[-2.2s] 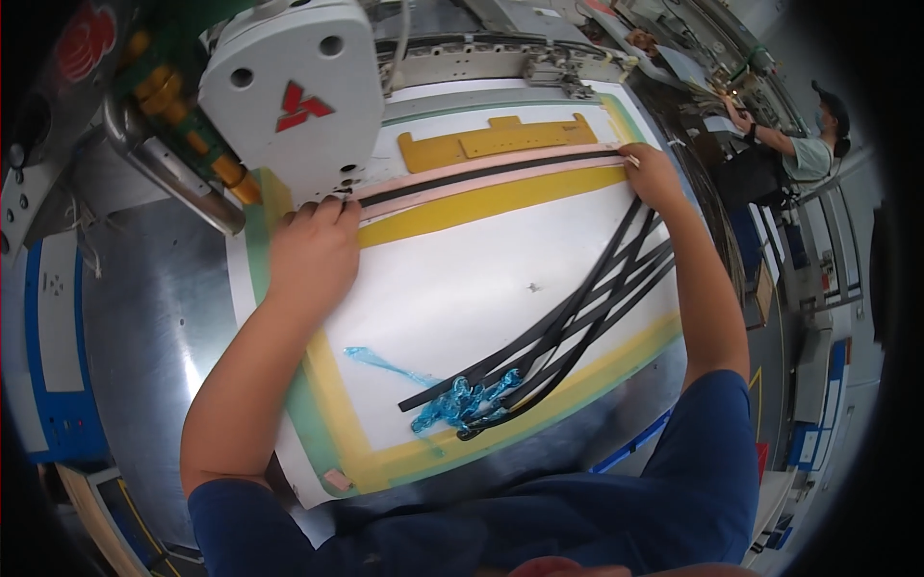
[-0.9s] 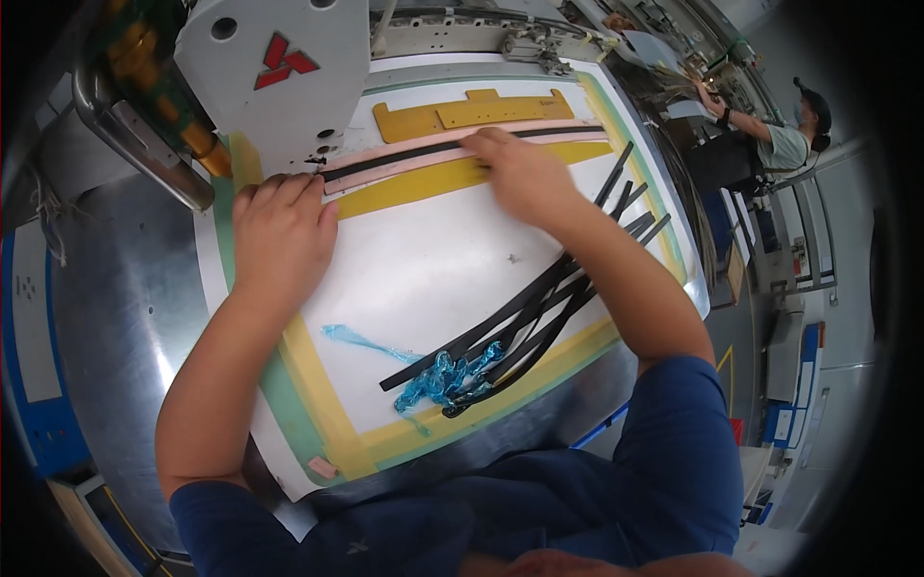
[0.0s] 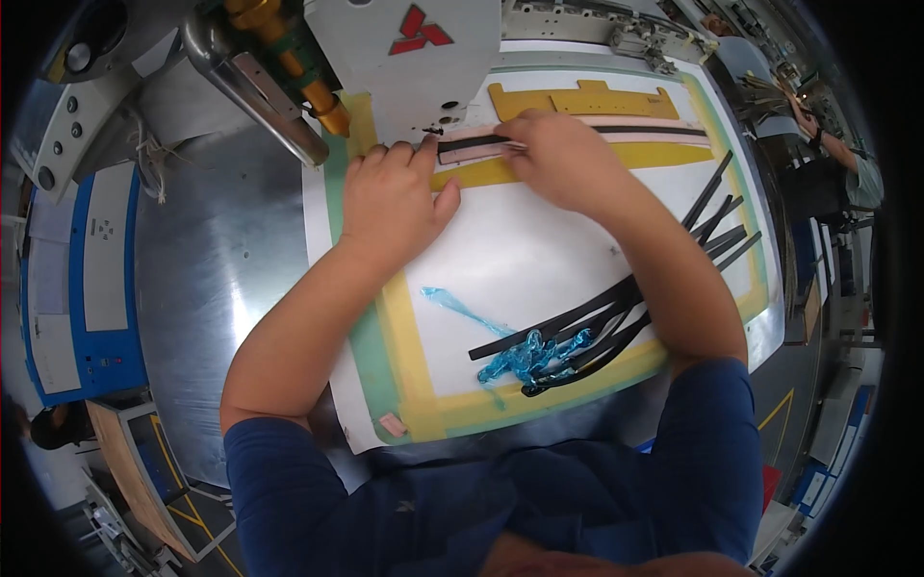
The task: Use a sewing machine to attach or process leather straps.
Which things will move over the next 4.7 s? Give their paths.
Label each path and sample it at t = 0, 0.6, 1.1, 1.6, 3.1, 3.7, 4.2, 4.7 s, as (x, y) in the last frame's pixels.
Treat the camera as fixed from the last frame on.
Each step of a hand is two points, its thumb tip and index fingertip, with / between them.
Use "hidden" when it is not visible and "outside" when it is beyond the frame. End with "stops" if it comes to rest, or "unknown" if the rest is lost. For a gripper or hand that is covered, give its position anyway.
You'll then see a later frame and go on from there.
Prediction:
white sewing template board with taped edges: (577, 248) (577, 248) (577, 248) (577, 248) (577, 248) (613, 258) (627, 253) (634, 256)
black leather strap with blue-wrapped end: (541, 133) (545, 131) (557, 128) (560, 129) (566, 127) stops
bunch of black leather straps: (624, 303) (624, 303) (624, 303) (624, 303) (624, 303) (657, 312) (672, 303) (675, 304)
small black thread snips: (514, 153) (492, 175) (489, 173) (492, 171) (474, 172) (550, 153) (553, 159) (615, 150)
left hand: (444, 179)/(430, 150) (446, 182)/(429, 152) (445, 181)/(426, 151) (448, 183)/(426, 151) (453, 189)/(436, 149) (460, 186)/(436, 147) (511, 184)/(473, 149) (537, 185)/(495, 142)
right hand: (519, 152)/(511, 134) (509, 166)/(488, 151) (506, 166)/(483, 144) (511, 163)/(487, 150) (498, 165)/(476, 147) (564, 151)/(537, 137) (575, 153)/(545, 132) (629, 149)/(602, 130)

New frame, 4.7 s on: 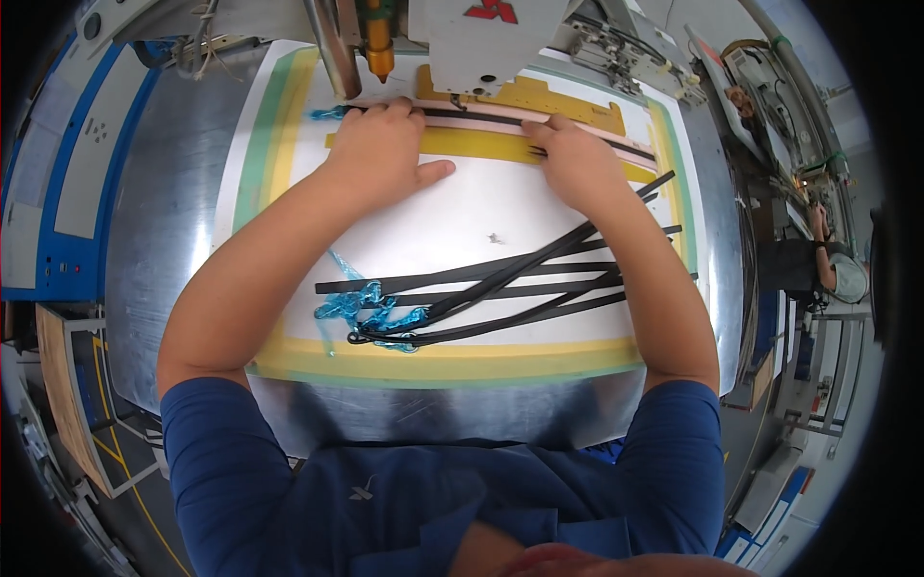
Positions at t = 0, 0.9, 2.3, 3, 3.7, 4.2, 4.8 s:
white sewing template board with taped edges: (491, 234) (478, 234) (488, 234) (490, 230) (471, 228) stops
black leather strap with blue-wrapped end: (488, 118) (496, 116) (487, 113) (502, 116) (471, 113) (489, 115) (468, 112)
bunch of black leather straps: (513, 286) (500, 284) (514, 267) (530, 260) (507, 267) (514, 271) (514, 271)
small black thread snips: (539, 151) (553, 153) (623, 167) (620, 173) (613, 169) (636, 165) (620, 149)
left hand: (440, 165)/(413, 121) (510, 178)/(484, 121) (587, 195)/(551, 134) (605, 201)/(583, 137) (544, 184)/(514, 125) (355, 151)/(342, 110) (358, 147)/(342, 107)
right hand: (552, 152)/(531, 131) (572, 153)/(550, 132) (637, 170)/(618, 149) (634, 177)/(616, 153) (628, 169)/(604, 147) (640, 173)/(629, 143) (627, 158)/(617, 137)

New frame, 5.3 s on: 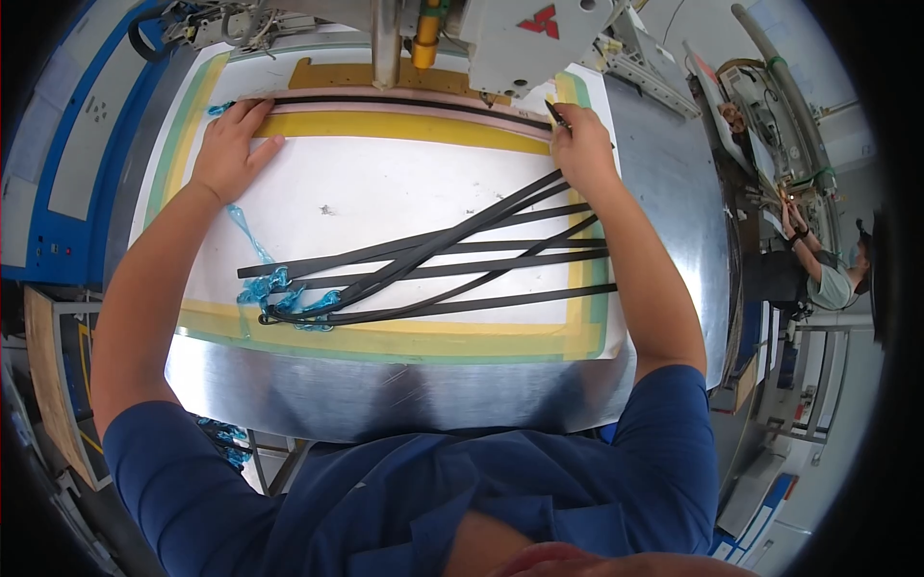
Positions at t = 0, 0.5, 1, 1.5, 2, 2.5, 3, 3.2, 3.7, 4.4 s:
white sewing template board with taped edges: (370, 206) (370, 206) (370, 206) (370, 205) (358, 206) (363, 209) (349, 206) (345, 208) (325, 205) (317, 200)
bunch of black leather straps: (427, 255) (427, 255) (427, 255) (442, 272) (439, 283) (404, 252) (379, 254) (368, 260) (351, 258) (350, 254)
small black thread snips: (557, 117) (550, 141) hidden hidden hidden hidden hidden (327, 117) (322, 120) (317, 131)
right hand: (561, 127)/(557, 109) (557, 147)/(540, 125) (566, 145)/(545, 127) (581, 215)/(573, 200) (491, 320)/(471, 245) (393, 273)/(389, 223) (340, 115)/(338, 106) (331, 120)/(330, 105) (322, 120)/(325, 101) (319, 132)/(312, 113)

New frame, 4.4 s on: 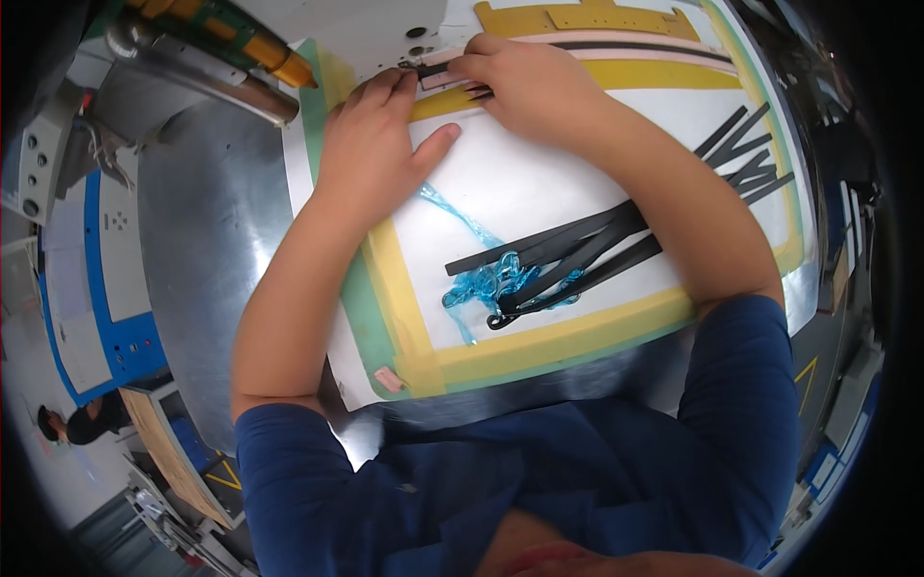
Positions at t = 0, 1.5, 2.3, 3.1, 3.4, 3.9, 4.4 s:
white sewing template board with taped edges: (566, 182) (566, 182) (584, 177) (613, 185) (610, 182) (599, 182) (598, 178)
black leather strap with blue-wrapped end: (563, 46) (551, 48) (570, 45) (567, 47) (552, 46) (539, 44) (547, 42)
bunch of black leather straps: (614, 239) (614, 239) (641, 227) (649, 220) (643, 223) (638, 223) (631, 217)
small black thread snips: (479, 92) (489, 89) (508, 83) (598, 70) (574, 68) (564, 70) hidden
left hand: (444, 129)/(405, 75) (449, 126)/(407, 76) (456, 122)/(415, 82) (439, 120)/(408, 81) (471, 116)/(430, 73) (537, 112)/(479, 63) (548, 105)/(492, 55)
right hand: (483, 92)/(461, 72) (486, 89)/(459, 69) (514, 78)/(479, 67) (606, 65)/(575, 50) (595, 66)/(564, 53) (585, 67)/(553, 52) (656, 61)/(623, 45)

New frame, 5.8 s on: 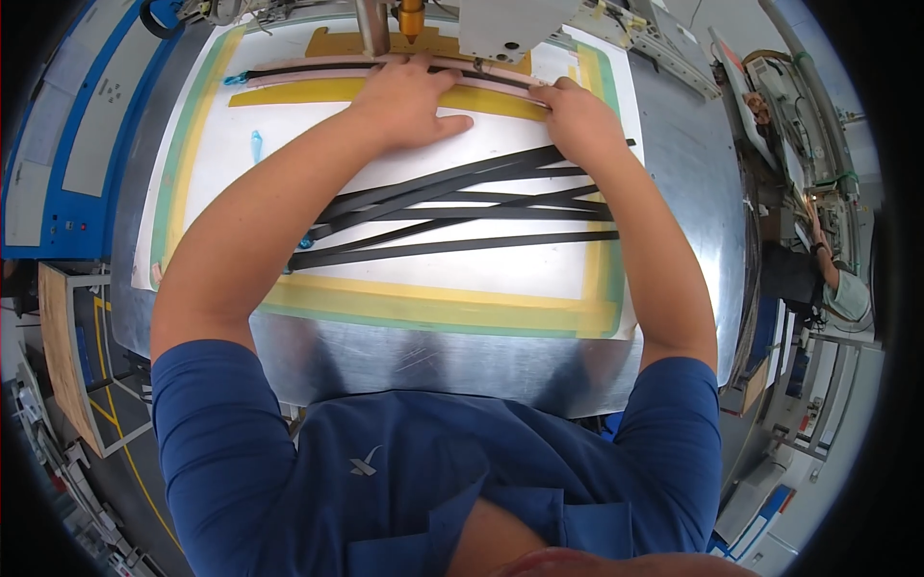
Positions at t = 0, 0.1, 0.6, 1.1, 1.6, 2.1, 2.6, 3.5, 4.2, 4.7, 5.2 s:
white sewing template board with taped edges: (383, 170) (382, 171) (378, 175) (377, 169) (365, 176) (356, 171) stops
black leather strap with blue-wrapped end: (383, 65) (382, 66) (383, 65) (383, 65) (380, 71) (355, 76) (335, 134) (328, 213) (674, 157) (797, 375) (679, 441)
small black thread snips: hidden hidden (551, 118) (539, 135) (551, 143) (539, 143) (551, 132) (497, 118) hidden hidden hidden
left hand: (461, 120)/(447, 74) (463, 119)/(448, 74) (492, 126)/(474, 80) (515, 135)/(501, 83) (376, 104)/(357, 69) (232, 73)/(214, 85) (153, 208)/(153, 236) (163, 304)/(170, 331) (244, 166)/(244, 149) (202, 182)/(201, 176) (234, 189)/(225, 174)
right hand: (560, 109)/(536, 93) (572, 112)/(549, 97) (562, 119)/(543, 97) (548, 140)/(533, 113) (559, 145)/(542, 118) (554, 144)/(537, 118) (550, 150)/(545, 125) (501, 124)/(495, 99) (827, 243)/(823, 229) (824, 449)/(818, 450) (729, 450)/(725, 452)

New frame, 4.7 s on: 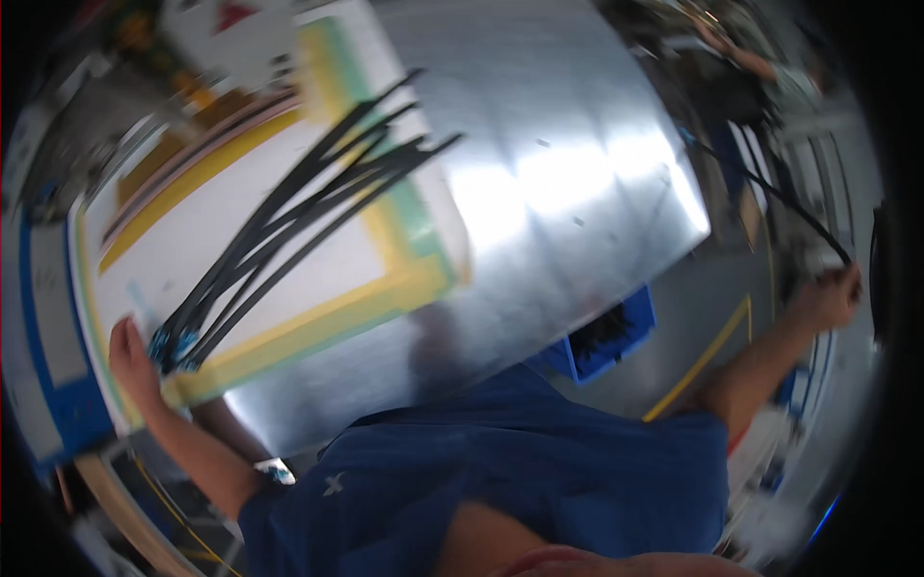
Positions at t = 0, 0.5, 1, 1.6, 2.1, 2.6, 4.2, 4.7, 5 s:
white sewing template board with taped edges: (231, 238) (231, 238) (231, 238) (231, 238) (210, 254) (253, 234) (180, 262) stops
black leather strap with blue-wrapped end: (780, 195) (692, 317) hidden hidden hidden hidden hidden hidden hidden
black leather strap with blue-wrapped end: hidden hidden hidden (157, 240) (108, 254) (209, 231) (197, 144) stops
bunch of black leather straps: (289, 216) (289, 216) (289, 216) (289, 216) (285, 260) (311, 269) (196, 299) stops
left hand: (128, 322)/(127, 317) (144, 317)/(135, 309) (155, 334)/(147, 331) (84, 344)/(89, 311) (49, 303)/(93, 250) (137, 277)/(163, 242) (138, 214)/(142, 197) (134, 221)/(144, 198) (133, 225)/(143, 198)
right hand: (853, 266)/(847, 270) (750, 303)/(748, 307) (744, 335)/(740, 339) (565, 243)/(562, 221) (282, 288)/(252, 241) (260, 217)/(252, 192) (172, 179)/(163, 179) (168, 183)/(155, 186) (170, 182)/(157, 187)

